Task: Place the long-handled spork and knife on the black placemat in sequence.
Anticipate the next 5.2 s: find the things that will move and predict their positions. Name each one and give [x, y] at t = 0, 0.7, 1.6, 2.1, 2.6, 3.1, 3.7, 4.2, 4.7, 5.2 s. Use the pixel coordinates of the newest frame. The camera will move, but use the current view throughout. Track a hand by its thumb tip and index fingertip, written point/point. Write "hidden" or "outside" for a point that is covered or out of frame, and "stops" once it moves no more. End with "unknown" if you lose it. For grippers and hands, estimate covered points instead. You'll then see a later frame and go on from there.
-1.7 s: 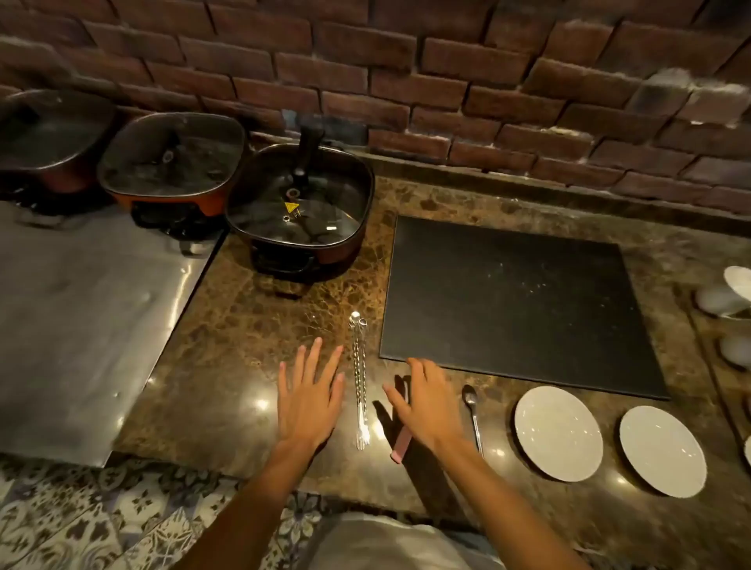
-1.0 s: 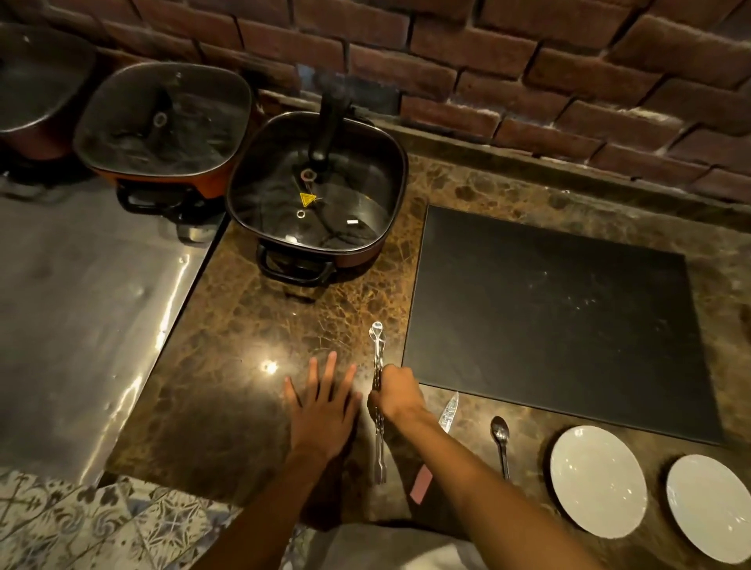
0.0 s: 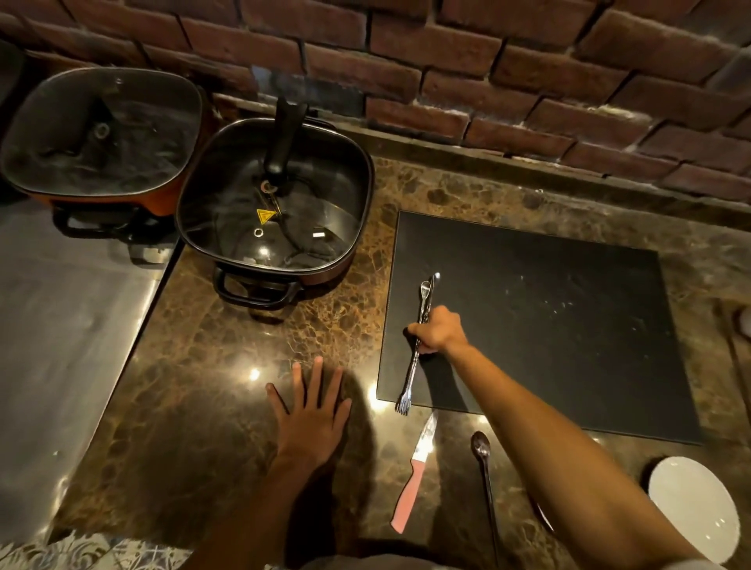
pink-handled knife: [417, 469] [415, 468] [450, 478] [475, 369] [473, 348] stops
metal spoon: [488, 494] [488, 494] [488, 494] [488, 494] [488, 494] [488, 494] [489, 501] [512, 428] [523, 347] [525, 351]
left hand: [343, 398]/[332, 366] [348, 399]/[335, 368] [370, 411]/[338, 367] [372, 410]/[340, 364] [371, 411]/[341, 364] [371, 411]/[336, 370] [377, 426]/[343, 369] [380, 419]/[342, 384] [382, 428]/[349, 374] [382, 421]/[341, 377]
right hand: [408, 329]/[421, 335] [403, 452]/[428, 473] [438, 485]/[450, 482] [472, 379]/[482, 389] [477, 353]/[480, 355] [478, 402]/[487, 404] [477, 498]/[482, 496] [500, 430]/[506, 439] [512, 344]/[525, 348] [541, 376]/[550, 393]

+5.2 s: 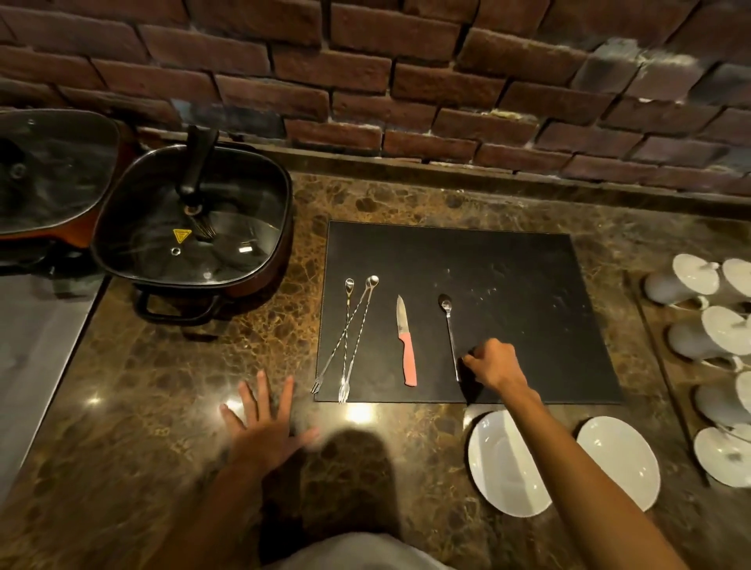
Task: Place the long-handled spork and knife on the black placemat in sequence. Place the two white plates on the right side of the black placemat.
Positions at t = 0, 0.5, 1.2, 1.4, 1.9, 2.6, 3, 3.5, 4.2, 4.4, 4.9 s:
small white plate: [513, 463] [518, 466] [513, 458] [531, 424] [544, 308] [532, 291] stops
small white plate: [618, 464] [618, 464] [618, 464] [618, 464] [618, 464] [618, 464] [617, 466] [566, 391] [550, 367] stops
left hand: [319, 421]/[281, 385] [349, 456]/[304, 411] [455, 476]/[404, 440] [469, 465]/[412, 436] [487, 418]/[410, 420] [476, 425]/[414, 412] [478, 443]/[422, 423] [502, 452]/[427, 431] [512, 451]/[431, 432] [519, 470]/[430, 439] [389, 488]/[367, 459]
right hand: [467, 358]/[476, 373] [513, 429]/[524, 419] [547, 443]/[543, 438] [568, 420]/[563, 416] [572, 329]/[567, 325] [583, 332]/[583, 334] [621, 424]/[615, 431] [600, 386]/[602, 399] [590, 367]/[585, 367] [600, 370]/[596, 369] [546, 427]/[537, 428]

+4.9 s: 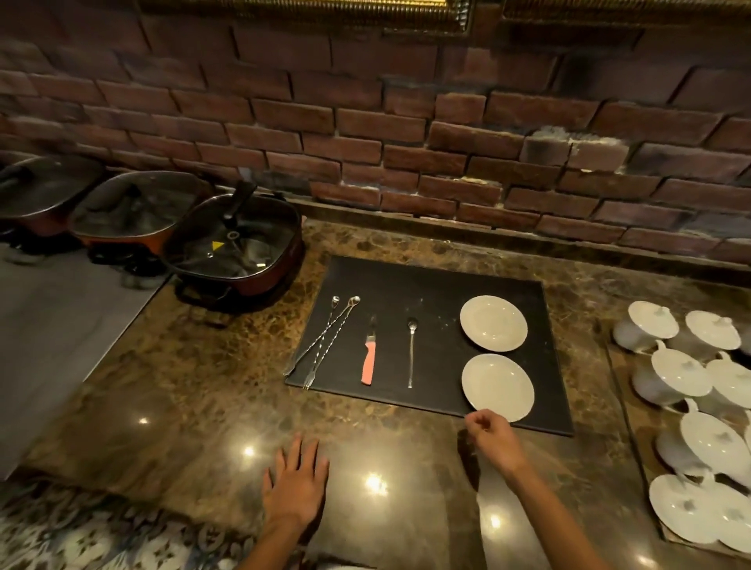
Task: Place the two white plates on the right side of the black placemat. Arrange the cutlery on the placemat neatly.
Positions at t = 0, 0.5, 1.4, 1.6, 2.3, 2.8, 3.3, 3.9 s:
long twisted metal spork: [320, 337] [320, 337] [320, 337] [320, 337] [320, 337] [318, 337] [320, 342] [336, 349]
long twisted metal spork: [331, 342] [331, 342] [331, 342] [330, 342] [349, 348] stops
left hand: [322, 458]/[314, 435] [252, 405]/[255, 385] [279, 356]/[287, 341] [278, 353]/[287, 336] [276, 355]/[286, 342] [274, 348]/[285, 340] [275, 351]/[285, 341] [275, 354]/[285, 340]
right hand: [471, 428]/[464, 429] [358, 425]/[349, 425] [335, 334]/[334, 338] [331, 326]/[331, 335] [343, 334]/[349, 340] [329, 321]/[333, 335] [315, 326]/[321, 334] [330, 335]/[335, 342]

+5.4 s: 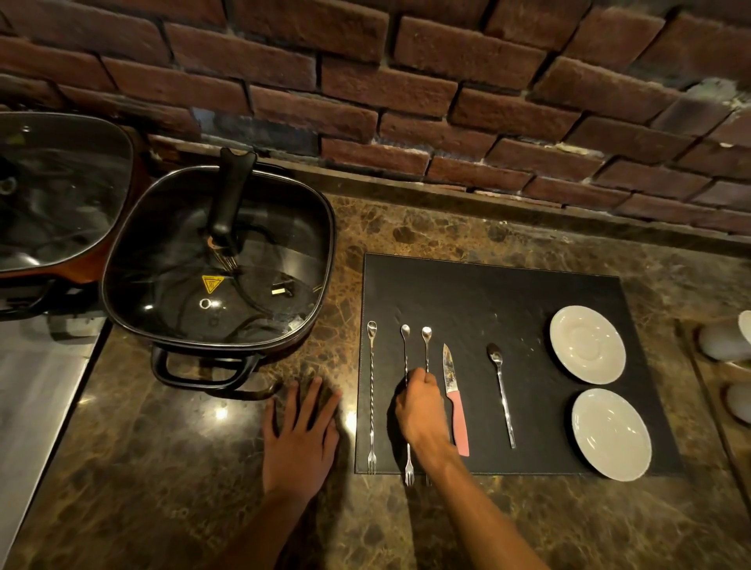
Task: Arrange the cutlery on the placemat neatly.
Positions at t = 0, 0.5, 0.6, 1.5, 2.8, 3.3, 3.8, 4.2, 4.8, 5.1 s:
pink-handled knife: [454, 398] [454, 398] [454, 398] [454, 398] [477, 392] [470, 392] stops
metal spoon: [503, 395] [503, 395] [503, 395] [503, 395] [503, 395] [503, 395] [503, 395] [504, 395] [524, 389] [517, 388]
right hand: [407, 393]/[410, 383] [404, 396]/[403, 378] [403, 395]/[403, 379] [438, 414]/[433, 396] [475, 399]/[482, 403] [460, 397]/[475, 407] [464, 395]/[477, 408] [503, 399]/[510, 403] [524, 400]/[531, 402] [517, 399]/[520, 398]

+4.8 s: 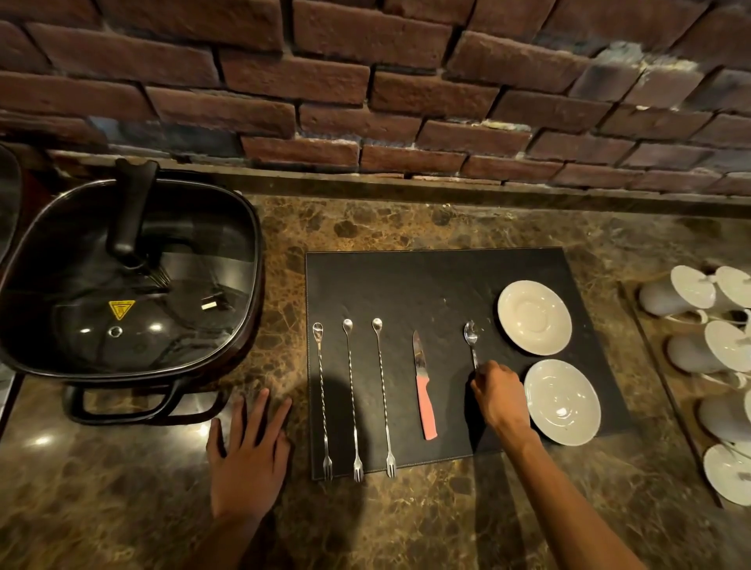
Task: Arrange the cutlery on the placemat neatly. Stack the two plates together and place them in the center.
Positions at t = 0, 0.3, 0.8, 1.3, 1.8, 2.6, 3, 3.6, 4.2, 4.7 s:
small white plate: [535, 317] [535, 317] [535, 317] [535, 317] [535, 317] [535, 317] [535, 317] [535, 317] [532, 321] [550, 359]
small white plate: [562, 402] [562, 402] [562, 402] [562, 402] [562, 402] [564, 403] [552, 395] [534, 324] [523, 319] [540, 356]
left hand: [280, 441]/[280, 404] [278, 442]/[279, 403] [280, 438]/[279, 409] [291, 465]/[272, 426] [325, 475]/[317, 469] [559, 422]/[535, 413] [537, 407]/[530, 408] [517, 333]/[513, 333] [507, 320]/[492, 316] [522, 360]/[518, 361]
right hand: [476, 381]/[483, 383] [469, 381]/[473, 380] [471, 377]/[478, 381] [502, 430]/[504, 443] [552, 471]/[559, 484] [612, 410]/[615, 408] [590, 400]/[592, 399] [574, 332]/[573, 328] [560, 321]/[559, 317] [578, 360]/[571, 354]

